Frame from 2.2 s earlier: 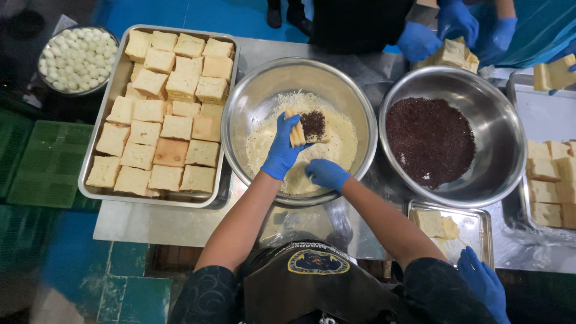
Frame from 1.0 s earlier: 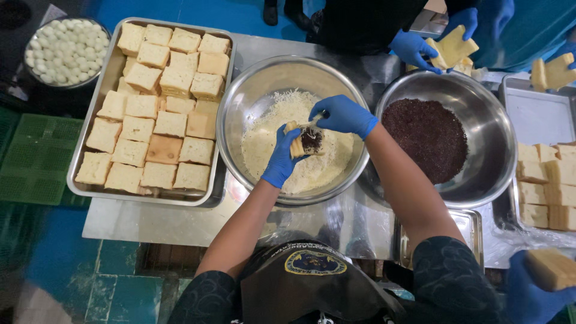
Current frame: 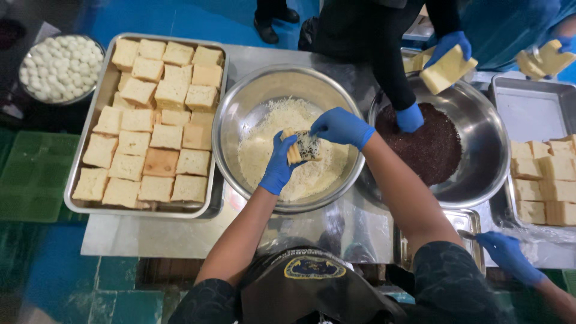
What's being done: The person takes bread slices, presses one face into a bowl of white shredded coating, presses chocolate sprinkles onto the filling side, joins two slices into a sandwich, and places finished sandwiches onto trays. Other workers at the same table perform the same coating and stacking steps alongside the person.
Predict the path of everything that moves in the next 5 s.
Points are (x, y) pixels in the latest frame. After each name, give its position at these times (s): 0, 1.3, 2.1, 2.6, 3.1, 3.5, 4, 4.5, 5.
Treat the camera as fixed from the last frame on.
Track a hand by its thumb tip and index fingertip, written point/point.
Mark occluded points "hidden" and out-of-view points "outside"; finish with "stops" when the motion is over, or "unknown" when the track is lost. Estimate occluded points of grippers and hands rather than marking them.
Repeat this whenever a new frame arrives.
folded bread sandwich with sprinkles: (302, 147) (241, 154) (170, 102) (166, 110) stops
left hand: (291, 140)/(288, 132) (227, 144)/(218, 138) (134, 126)/(135, 118) (107, 155)/(110, 144) (103, 159)/(111, 146) (102, 163)/(111, 151) (204, 155)/(209, 139) (330, 189)/(340, 190) (387, 217)/(392, 223)
right hand: (316, 135)/(311, 132) (248, 161)/(240, 147) (179, 100)/(176, 93) (170, 110)/(169, 101) (167, 107)/(169, 96) (168, 105)/(165, 91) (289, 168)/(287, 158) (391, 267)/(419, 268) (407, 262)/(432, 258)

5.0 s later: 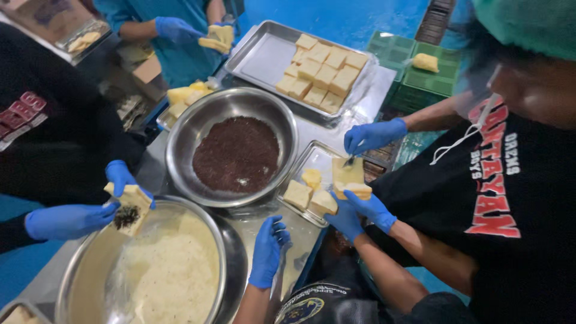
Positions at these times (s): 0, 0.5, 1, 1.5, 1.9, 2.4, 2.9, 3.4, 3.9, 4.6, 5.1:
folded bread sandwich with sprinkles: (323, 203) (295, 217) (244, 208) (205, 200) (206, 191) (218, 174) (224, 169) (221, 169) (224, 166) stops
small sprinkle spoon: hidden hidden hidden (238, 182) (242, 186) (230, 174) (218, 160) hidden hidden hidden hidden
left hand: (270, 221)/(280, 217) (290, 214)/(274, 199) (235, 217)/(236, 200) (198, 213)/(194, 195) (198, 199)/(199, 186) (211, 176)/(213, 170) (213, 167)/(218, 162) (208, 164)/(217, 159) (214, 162)/(215, 158) (213, 165)/(213, 163) (208, 160)/(199, 168)
right hand: (324, 215)/(331, 192) (295, 237)/(293, 205) (268, 212)/(265, 190) (237, 179)/(229, 170) (246, 194)/(241, 190) (246, 166)/(244, 169) (222, 156)/(218, 157) (222, 162)/(217, 165) (217, 155)/(213, 156) (230, 149)/(226, 153) (236, 173)/(227, 166)

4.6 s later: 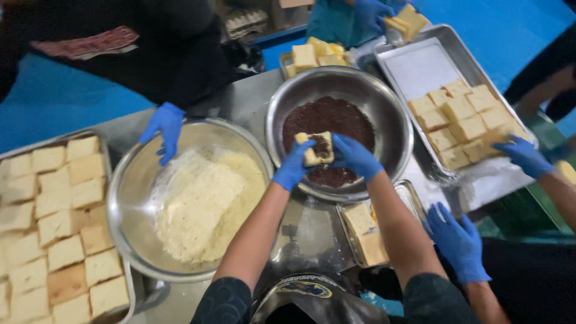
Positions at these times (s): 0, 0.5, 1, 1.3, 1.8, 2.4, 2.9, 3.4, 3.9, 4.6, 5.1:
folded bread sandwich with sprinkles: (315, 148) (320, 154) (321, 161) (316, 162) (254, 160) (185, 191) (198, 197) (208, 194) (205, 194) (193, 204) (194, 210)
small clear plastic spoon: hidden hidden hidden hidden hidden hidden (224, 170) (203, 182) (208, 183) hidden hidden
left hand: (312, 140)/(311, 136) (318, 138)/(297, 133) (321, 147)/(317, 140) (302, 149)/(311, 140) (231, 155)/(245, 140) (160, 193)/(172, 172) (178, 196)/(185, 179) (187, 190)/(197, 176) (185, 192)/(194, 175) (176, 205)/(181, 186) (177, 202)/(172, 192)
right hand: (336, 136)/(328, 135) (326, 162)/(321, 148) (337, 160)/(329, 148) (335, 161)/(327, 152) (288, 167)/(284, 158) (240, 208)/(234, 198) (221, 180)/(220, 171) (204, 190)/(200, 182) (209, 186)/(205, 182) (228, 175)/(222, 156) (200, 218)/(197, 199)

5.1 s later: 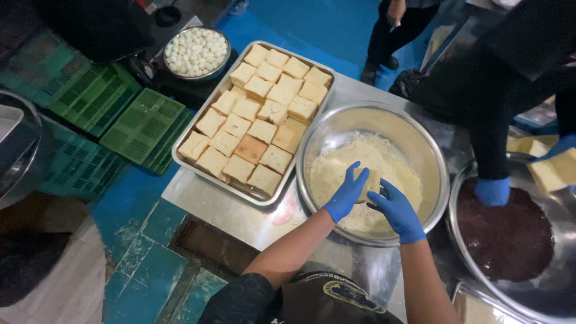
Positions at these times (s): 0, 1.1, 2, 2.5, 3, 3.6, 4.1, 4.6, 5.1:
folded bread sandwich with sprinkles: (367, 184) (317, 104) (315, 103) (305, 113) (297, 116) (295, 123) stops
left hand: (369, 170)/(360, 158) (293, 133)/(296, 128) (302, 132)/(301, 132) (275, 122)/(271, 127) (278, 127)/(278, 127) (286, 131)/(284, 129) (285, 135)/(285, 132) (326, 190)/(330, 188) (402, 267)/(405, 267)
right hand: (371, 194)/(373, 179) (326, 105)/(325, 96) (324, 100)/(321, 95) (308, 106)/(304, 106) (297, 112)/(297, 111) (296, 122)/(296, 115) (288, 127)/(291, 120) (438, 283)/(452, 285) outside

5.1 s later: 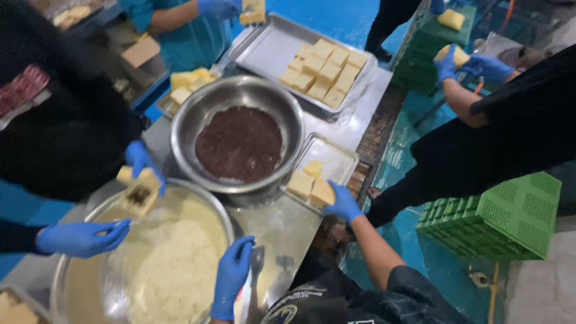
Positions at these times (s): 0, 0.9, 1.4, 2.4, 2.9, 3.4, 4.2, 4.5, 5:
folded bread sandwich with toasted crust: (322, 193) (297, 165) (260, 169) (224, 169) (227, 161) (230, 155) (210, 159) (213, 156) (221, 156)
left hand: (249, 248)/(251, 242) (283, 169)/(283, 163) (240, 178)/(250, 159) (212, 185)/(216, 166) (219, 163)/(219, 158) (220, 156)/(226, 150) (198, 164)/(201, 157) (206, 163)/(207, 154) (212, 155)/(217, 152)
right hand: (321, 208)/(328, 177) (301, 188)/(304, 163) (285, 176)/(281, 163) (242, 186)/(232, 186) (253, 153)/(251, 156) (237, 146)/(232, 147) (245, 168)/(229, 168) (259, 184)/(253, 183) (240, 146)/(236, 148)

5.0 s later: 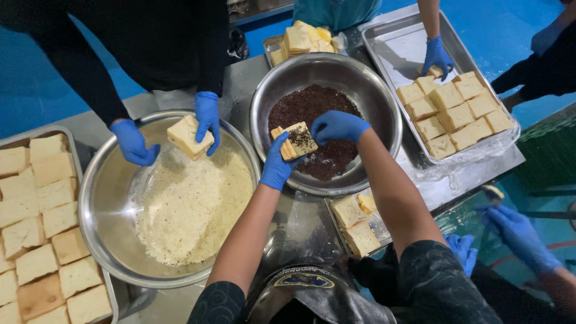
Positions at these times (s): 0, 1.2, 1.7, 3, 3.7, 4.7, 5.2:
folded bread sandwich with toasted crust: (294, 141) (290, 142) (295, 142) (188, 160) (190, 206) (196, 205) (195, 207)
left hand: (285, 131)/(291, 129) (280, 135)/(286, 129) (286, 132)/(293, 129) (168, 157)/(184, 148) (168, 209)/(180, 194) (174, 204)/(189, 194) (174, 207)/(188, 195)
right hand: (317, 141)/(312, 139) (318, 181)/(311, 168) (325, 145)/(321, 143) (231, 209)/(230, 197) (226, 200)/(226, 196) (183, 195)/(179, 187) (187, 193)/(182, 186)

